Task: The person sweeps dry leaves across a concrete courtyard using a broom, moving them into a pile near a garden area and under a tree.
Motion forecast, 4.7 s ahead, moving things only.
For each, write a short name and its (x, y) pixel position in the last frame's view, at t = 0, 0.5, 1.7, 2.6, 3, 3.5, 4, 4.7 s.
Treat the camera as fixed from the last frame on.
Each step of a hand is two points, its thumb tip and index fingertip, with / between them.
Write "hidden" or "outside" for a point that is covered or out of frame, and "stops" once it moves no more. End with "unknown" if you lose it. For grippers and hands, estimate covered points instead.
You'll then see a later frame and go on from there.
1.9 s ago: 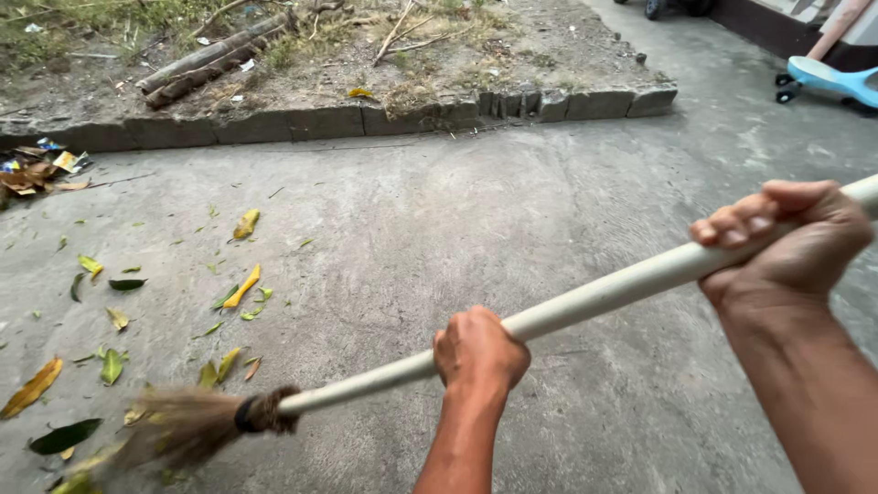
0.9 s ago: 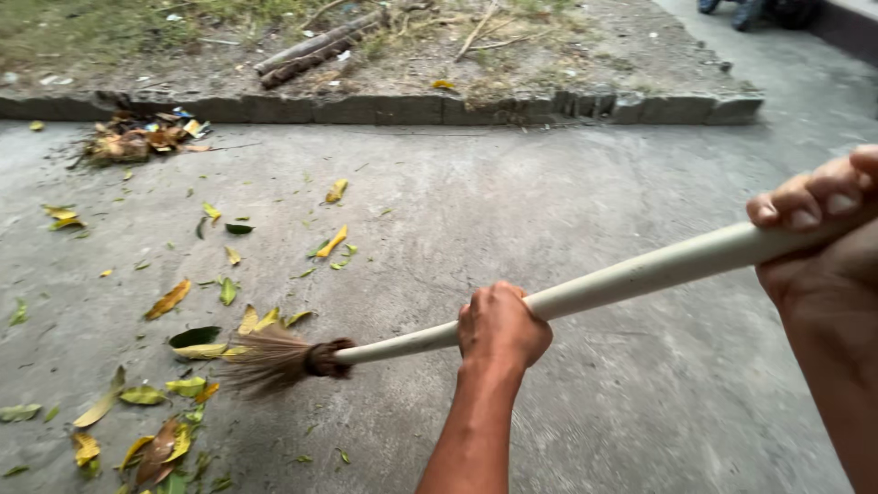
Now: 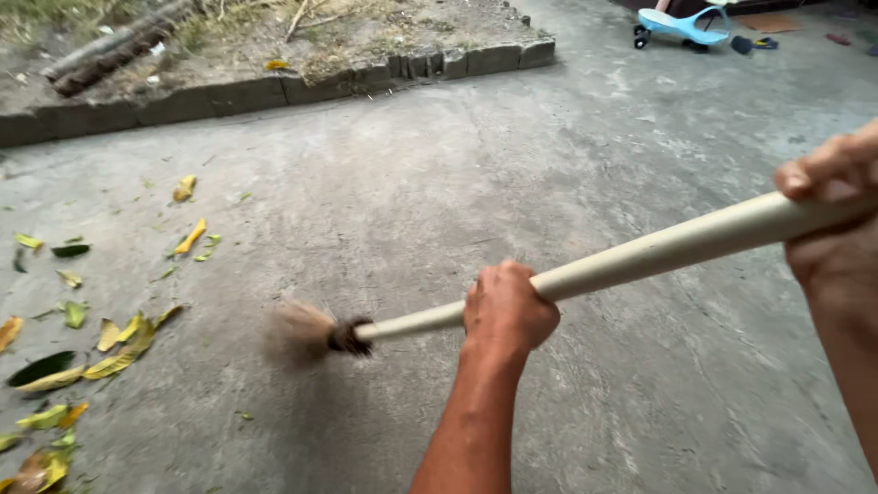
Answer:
stick broom with long white handle: (556, 284) (525, 374) (305, 144) (293, 32) (302, 28) outside outside (204, 32)
left hand: (537, 307)/(537, 299) (503, 398)/(500, 386) (311, 186)/(318, 182) (304, 68)/(311, 67) (301, 56)/(304, 58) (296, 35)/(304, 35) (268, 24)/(274, 24) (207, 57)/(208, 61)
right hand: (868, 151)/(856, 200) (795, 217)/(811, 255) (379, 34)/(376, 48) outside outside outside outside outside

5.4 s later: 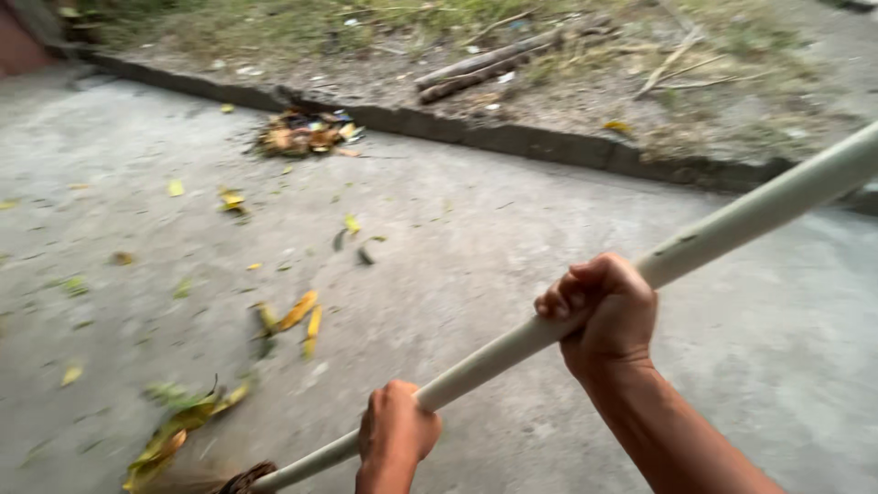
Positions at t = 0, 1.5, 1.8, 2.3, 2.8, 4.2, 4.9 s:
stick broom with long white handle: (480, 366) outside outside (706, 451) (504, 271) (641, 144) (570, 135)
left hand: (430, 406)/(432, 404) outside outside (636, 444)/(640, 436) (472, 303)/(473, 299) (614, 168)/(622, 170) (536, 170)/(538, 172)

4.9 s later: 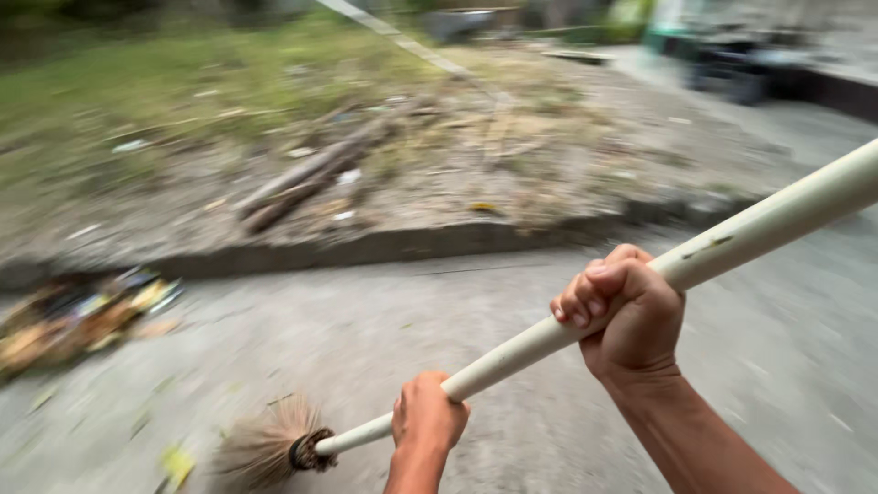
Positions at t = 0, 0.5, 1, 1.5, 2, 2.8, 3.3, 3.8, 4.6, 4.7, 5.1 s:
stick broom with long white handle: (501, 361) (329, 458) outside outside (429, 435) outside (409, 373) outside outside outside outside
left hand: (452, 400)/(456, 397) outside outside outside (384, 471)/(388, 458) outside (379, 415)/(392, 403) outside outside outside outside
right hand: (601, 272)/(622, 292) (362, 336)/(382, 348) (444, 294)/(463, 313) (385, 366)/(416, 373) (606, 239)/(621, 261) (494, 287)/(514, 303) (599, 190)/(618, 223) (447, 252)/(465, 274) outside outside outside

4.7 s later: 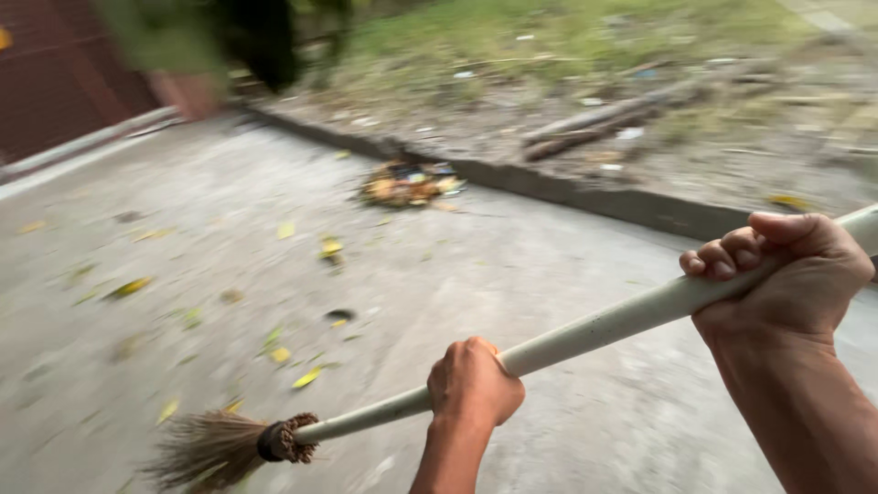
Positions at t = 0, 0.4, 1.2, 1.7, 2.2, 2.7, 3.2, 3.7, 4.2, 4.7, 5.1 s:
stick broom with long white handle: (528, 357) (702, 309) (757, 224) (643, 144) (606, 119) (561, 90) (521, 58) (494, 69) (460, 67) (439, 60) (439, 69)
left hand: (503, 377)/(506, 373) (660, 327)/(668, 325) (704, 254)/(714, 258) (622, 168)/(629, 169) (587, 147)/(590, 149) (543, 123)/(545, 125) (512, 86)/(514, 86) (487, 91)/(487, 93) (453, 98)/(454, 100) (437, 87)/(435, 88) (433, 100)/(433, 101)
right hand: (771, 219)/(775, 242) outside outside (821, 78)/(807, 100) (712, 41)/(712, 54) (610, 24)/(615, 29) outside/(573, 1) (539, 9)/(542, 15) (484, 12)/(488, 16) outside/(478, 5) (459, 14)/(464, 19)

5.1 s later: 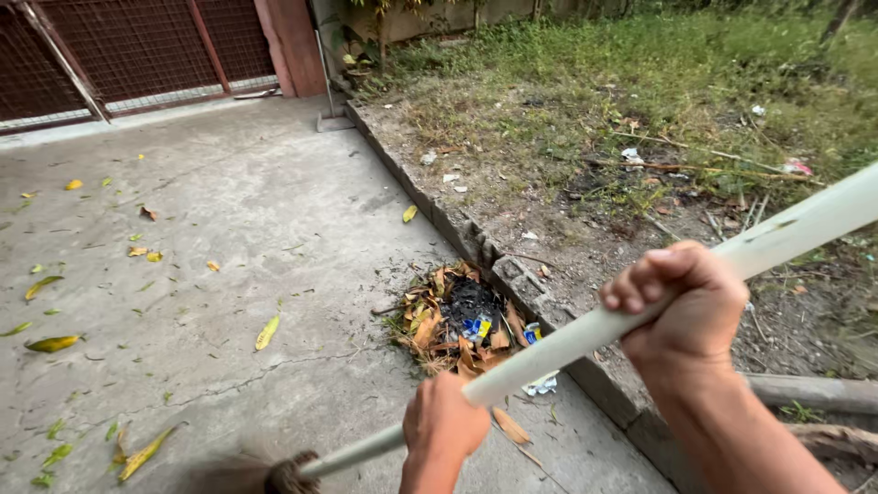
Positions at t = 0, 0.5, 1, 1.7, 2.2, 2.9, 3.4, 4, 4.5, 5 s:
stick broom with long white handle: (514, 373) (511, 338) (483, 310) (277, 346) (109, 408) (169, 300) (210, 285) (354, 227) (381, 253) (390, 194)
left hand: (473, 408)/(475, 398) (473, 375)/(473, 366) (453, 346)/(450, 339) (263, 390)/(265, 381) (116, 471)/(114, 466) (170, 368)/(166, 366) (227, 337)/(227, 337) (341, 257)/(344, 254) (378, 292)/(379, 288) (378, 223)/(379, 221)
right hand: (659, 252)/(676, 281) (637, 215)/(649, 236) (650, 150)/(667, 178) (387, 128)/(405, 157) (139, 135)/(171, 157) (189, 97)/(225, 112) (214, 70)/(249, 91) (474, 45)/(493, 82) (489, 78)/(505, 104) (504, 35)/(518, 66)

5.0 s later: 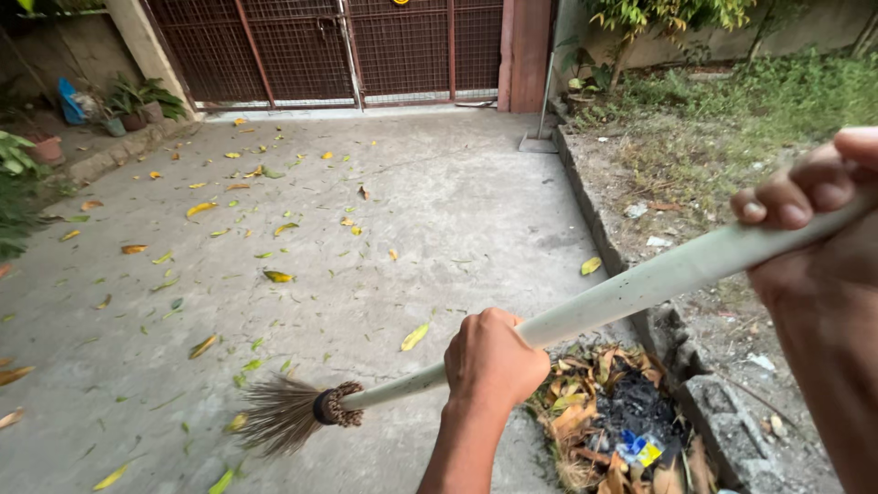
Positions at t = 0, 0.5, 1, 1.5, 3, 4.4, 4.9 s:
stick broom with long white handle: (556, 325) (598, 252) (548, 228) (566, 158) (565, 57) (554, 17) outside
left hand: (527, 350)/(530, 343) (578, 276)/(587, 275) (525, 257)/(529, 254) (547, 196)/(552, 196) (559, 57)/(559, 61) (550, 16)/(550, 18) (538, 9)/(538, 11)
right hand: (845, 158)/(856, 214) outside (760, 109)/(759, 138) (662, 50)/(663, 65) outside outside outside

